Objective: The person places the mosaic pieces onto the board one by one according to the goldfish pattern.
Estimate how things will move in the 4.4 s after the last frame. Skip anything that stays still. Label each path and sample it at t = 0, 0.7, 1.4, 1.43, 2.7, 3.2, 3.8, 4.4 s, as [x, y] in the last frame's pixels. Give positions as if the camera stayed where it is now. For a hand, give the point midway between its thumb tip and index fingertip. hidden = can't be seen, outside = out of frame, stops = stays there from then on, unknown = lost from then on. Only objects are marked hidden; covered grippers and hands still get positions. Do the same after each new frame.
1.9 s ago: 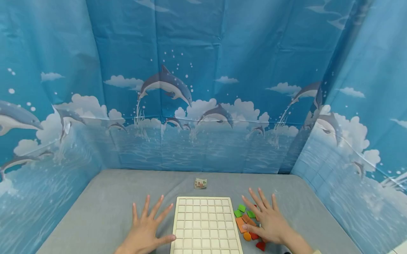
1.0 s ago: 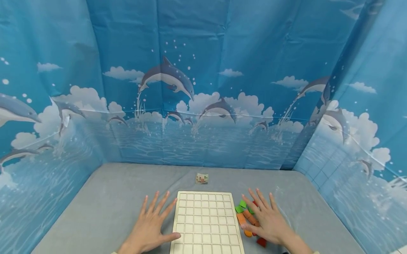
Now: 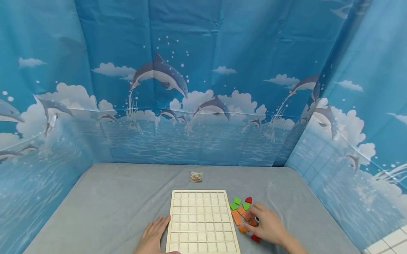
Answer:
bright orange round piece: [242, 229] [242, 229] [242, 229] [242, 229] [243, 230] [241, 226] [219, 217] [196, 213]
right hand: [249, 222] [249, 231] [247, 229] [247, 229] [248, 230] [247, 226] [225, 216] [204, 212]

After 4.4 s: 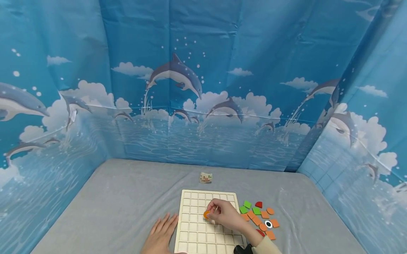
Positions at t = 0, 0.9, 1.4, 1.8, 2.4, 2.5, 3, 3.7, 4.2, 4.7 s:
bright orange round piece: [206, 214] [190, 208] [187, 208] stops
right hand: [213, 214] [196, 207] [193, 207] [193, 208] [193, 208] [193, 208] [205, 203] [243, 201] [266, 206] [274, 210]

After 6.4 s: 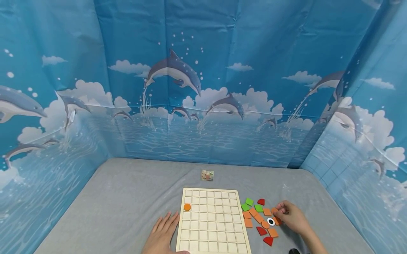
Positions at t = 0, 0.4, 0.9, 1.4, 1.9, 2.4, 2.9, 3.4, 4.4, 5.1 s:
light orange round piece: [274, 210] [273, 210] [259, 209] [237, 210] [215, 214] [198, 221] [193, 222] [190, 225] [187, 224] [186, 224]
right hand: [282, 212] [278, 210] [264, 208] [243, 208] [222, 212] [205, 218] [200, 220] [196, 223] [192, 223] [192, 224]

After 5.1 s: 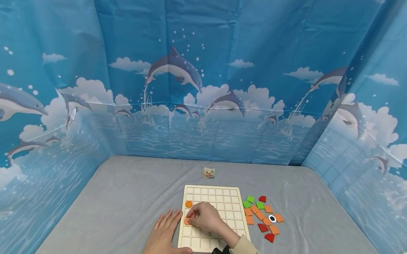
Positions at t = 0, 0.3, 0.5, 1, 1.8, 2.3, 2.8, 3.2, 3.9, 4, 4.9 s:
light orange round piece: [266, 221] [266, 221] [266, 221] [266, 221] [266, 221] [266, 221] [267, 223] [257, 222] [219, 223] [213, 224] [196, 230]
right hand: [194, 221] [194, 221] [196, 221] [228, 217] [271, 222] [273, 224] [273, 224] [263, 220] [224, 223] [219, 223] [203, 229]

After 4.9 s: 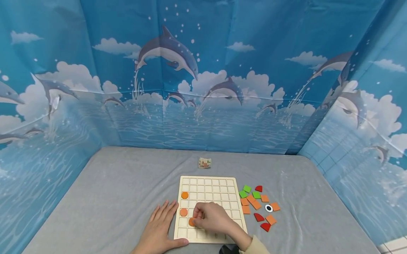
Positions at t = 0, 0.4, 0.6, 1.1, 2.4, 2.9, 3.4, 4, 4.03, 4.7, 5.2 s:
right hand: [199, 220] [199, 220] [198, 221] [198, 221] [197, 222] [204, 220] [241, 188] [259, 183] [259, 183] [263, 186] [268, 190]

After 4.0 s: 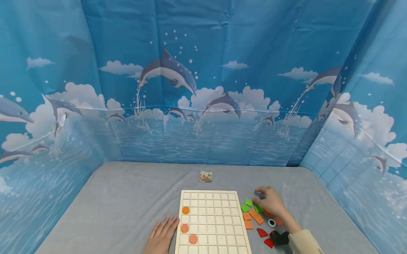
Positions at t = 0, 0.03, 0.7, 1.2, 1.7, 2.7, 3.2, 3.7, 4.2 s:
red quarter-circle piece: hidden hidden hidden [262, 202] [263, 203] [249, 200] [227, 203] [211, 208] [205, 210]
right hand: [260, 196] [261, 196] [266, 200] [270, 203] [272, 204] [256, 201] [234, 202] [218, 206] [212, 208]

